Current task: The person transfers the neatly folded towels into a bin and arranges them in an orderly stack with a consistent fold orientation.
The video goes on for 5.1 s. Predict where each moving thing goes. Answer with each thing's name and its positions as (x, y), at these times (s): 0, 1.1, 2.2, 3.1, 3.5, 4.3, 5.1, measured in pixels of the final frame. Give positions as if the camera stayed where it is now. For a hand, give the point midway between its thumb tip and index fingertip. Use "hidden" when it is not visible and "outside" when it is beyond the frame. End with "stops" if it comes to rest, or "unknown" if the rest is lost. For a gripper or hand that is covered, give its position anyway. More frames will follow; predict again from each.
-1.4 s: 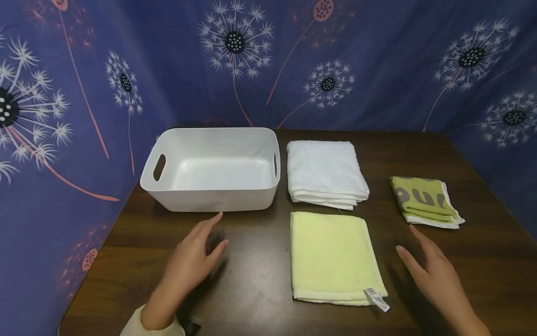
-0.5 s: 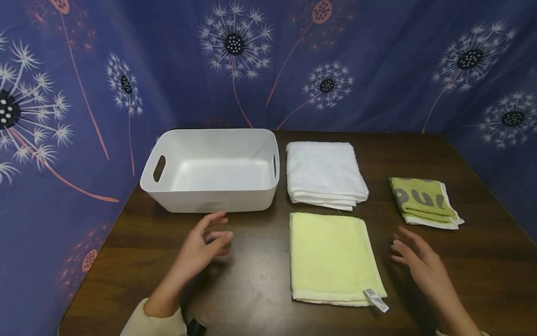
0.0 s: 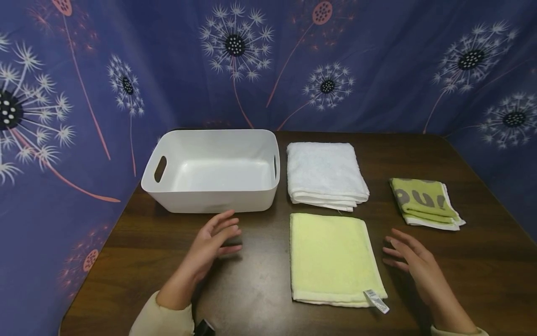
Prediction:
left hand: (238, 222) (268, 227) (296, 238) (303, 240) (302, 240) (302, 236) (301, 230)
right hand: (401, 235) (389, 235) (376, 236) (366, 242) (367, 245) (371, 240) (375, 233)

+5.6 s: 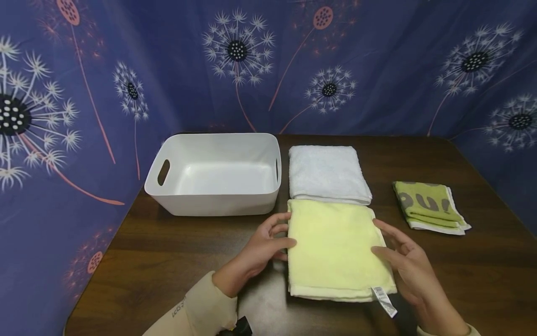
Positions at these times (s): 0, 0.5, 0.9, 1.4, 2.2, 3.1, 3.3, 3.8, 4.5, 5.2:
folded pale yellow towel: (336, 248) (336, 245) (336, 243) (335, 239) (332, 233) (321, 219) (320, 216) (314, 206) (305, 191) (295, 184)
left hand: (300, 230) (298, 226) (298, 223) (296, 217) (291, 211) (280, 197) (279, 194) (272, 185) (262, 168) (252, 162)
right hand: (379, 235) (380, 231) (382, 230) (382, 226) (381, 220) (371, 201) (369, 198) (361, 187) (354, 170) (343, 163)

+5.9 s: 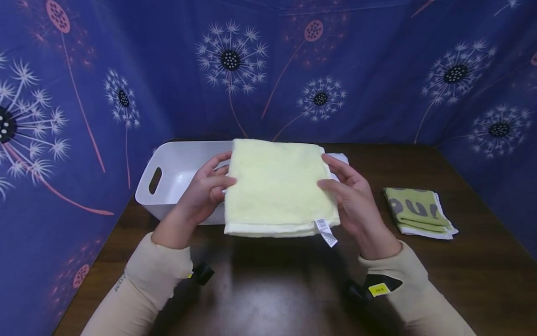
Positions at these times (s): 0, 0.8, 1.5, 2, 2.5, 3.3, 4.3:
folded pale yellow towel: (279, 187) (269, 184) (261, 179) (255, 177) (248, 175) (240, 169) (232, 164)
left hand: (238, 165) (229, 164) (222, 159) (217, 159) (211, 156) (207, 151) (200, 146)
right hand: (326, 166) (315, 165) (307, 159) (300, 158) (292, 156) (284, 152) (273, 148)

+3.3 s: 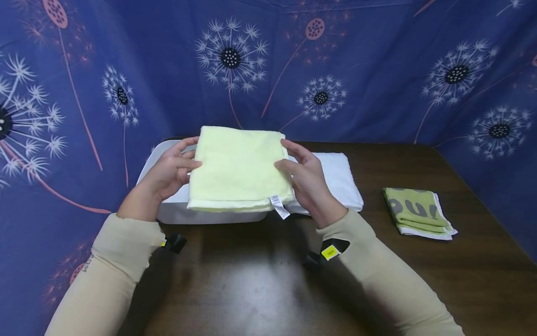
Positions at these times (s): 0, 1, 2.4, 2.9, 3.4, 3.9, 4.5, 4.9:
folded pale yellow towel: (240, 168) (232, 163) (219, 159) (216, 161) (216, 164) (211, 167) (215, 169) (222, 184)
left hand: (206, 150) (200, 145) (188, 142) (185, 145) (187, 148) (189, 150) (192, 155) (182, 157)
right hand: (284, 151) (274, 147) (257, 144) (252, 145) (250, 149) (247, 153) (250, 154) (256, 154)

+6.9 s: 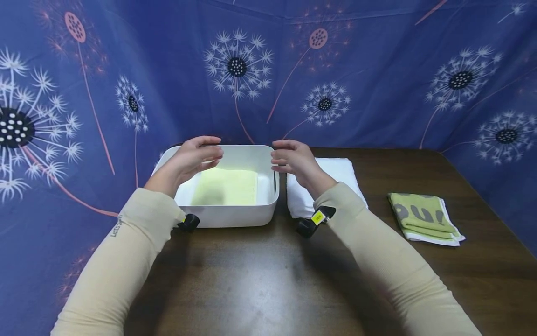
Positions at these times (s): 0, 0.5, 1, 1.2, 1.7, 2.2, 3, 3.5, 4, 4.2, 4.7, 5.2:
left hand: (225, 146) (237, 144) (253, 140) (260, 139) (272, 138) (282, 139) (298, 141) (307, 141) (313, 143) (314, 145) (318, 147) (319, 152)
right hand: (277, 148) (285, 145) (296, 142) (300, 141) (309, 139) (320, 137) (338, 135) (348, 132) (358, 132) (361, 133) (369, 136) (374, 139)

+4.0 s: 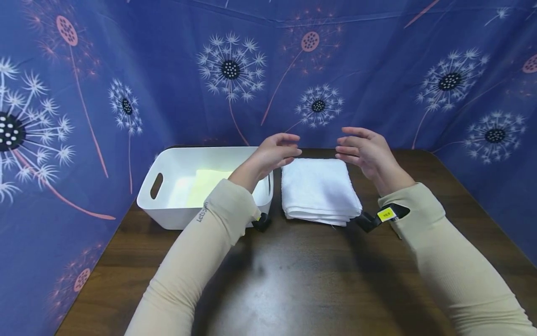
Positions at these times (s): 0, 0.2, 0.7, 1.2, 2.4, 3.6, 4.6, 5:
left hand: (306, 144) (307, 145) (310, 148) (312, 152) (309, 165) (306, 172) (300, 178) (297, 180)
right hand: (350, 133) (352, 134) (360, 137) (366, 140) (370, 154) (369, 165) (369, 173) (369, 177)

